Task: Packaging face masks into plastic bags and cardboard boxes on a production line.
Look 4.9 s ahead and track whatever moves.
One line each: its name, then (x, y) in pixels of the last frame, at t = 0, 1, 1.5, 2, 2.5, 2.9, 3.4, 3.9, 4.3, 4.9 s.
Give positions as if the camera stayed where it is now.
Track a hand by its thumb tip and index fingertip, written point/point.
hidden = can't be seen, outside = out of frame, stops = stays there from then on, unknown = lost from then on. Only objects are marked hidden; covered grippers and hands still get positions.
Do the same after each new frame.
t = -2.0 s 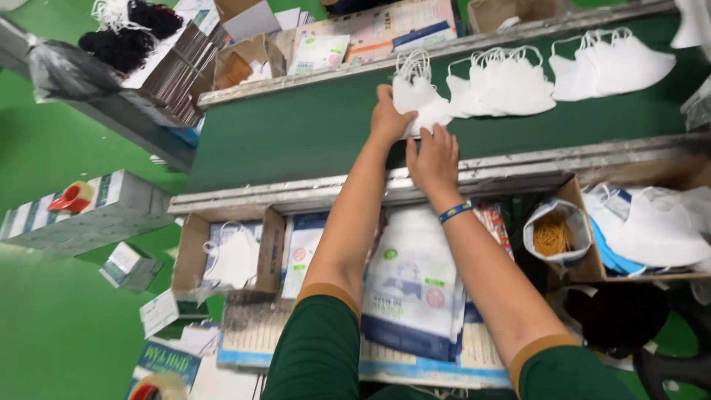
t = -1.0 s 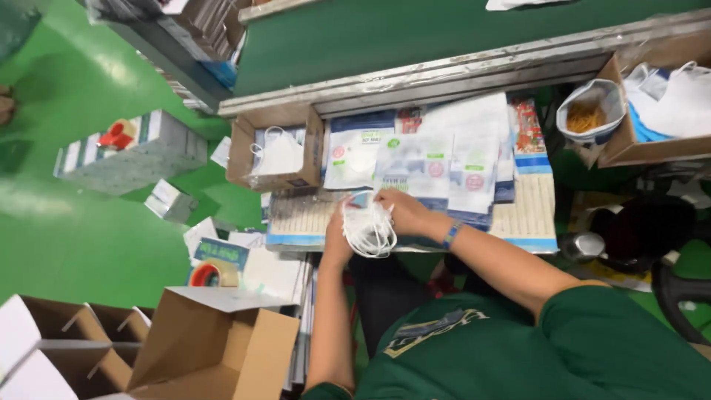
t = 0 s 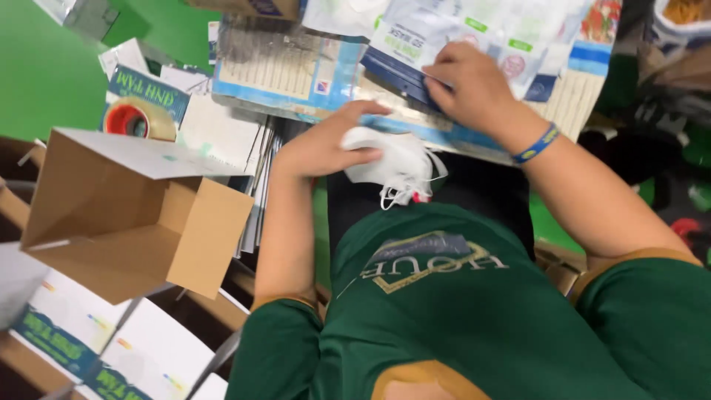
stack of white face masks: (391, 161) (411, 140) (383, 111) hidden hidden hidden hidden hidden hidden hidden
printed plastic mask bag: (428, 42) (440, 51) (437, 61) (424, 153) (455, 167) (439, 180) outside stops
left hand: (378, 161)/(387, 114) (392, 132)/(399, 123) (391, 103)/(389, 93) (409, 150)/(423, 144) (419, 167)/(423, 145) (408, 168)/(402, 158) outside (373, 66)/(351, 29) outside outside
right hand: (431, 92)/(426, 80) (431, 63)/(415, 59) (404, 115)/(396, 71) (393, 215)/(362, 179) (451, 163)/(451, 147) (446, 152)/(445, 146) (505, 111)/(504, 86) outside outside outside

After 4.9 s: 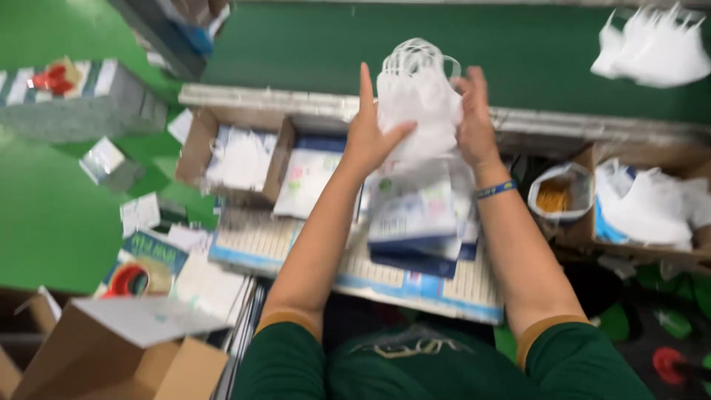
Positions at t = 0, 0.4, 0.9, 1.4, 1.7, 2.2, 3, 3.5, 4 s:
stack of white face masks: (418, 106) (336, 279) (366, 298) (352, 354) (372, 346) (383, 361) (336, 311) hidden hidden
printed plastic mask bag: (413, 206) (413, 206) (413, 206) (413, 240) (401, 244) (397, 243) (399, 259) (395, 300) (416, 340)
left hand: (406, 128)/(358, 73) (332, 293)/(308, 239) (347, 329)/(325, 267) (336, 340)/(329, 319) (368, 344)/(369, 319) (375, 357)/(375, 340) (341, 291)/(342, 283) (353, 333)/(373, 319) (366, 365)/(368, 344)
right hand: (459, 99)/(464, 73) (351, 289)/(342, 259) (367, 318)/(362, 292) (378, 292)/(381, 289) (377, 294)/(380, 290) (374, 288)/(369, 277) (356, 315)/(350, 289) (347, 382)/(326, 362) (397, 341)/(394, 327)

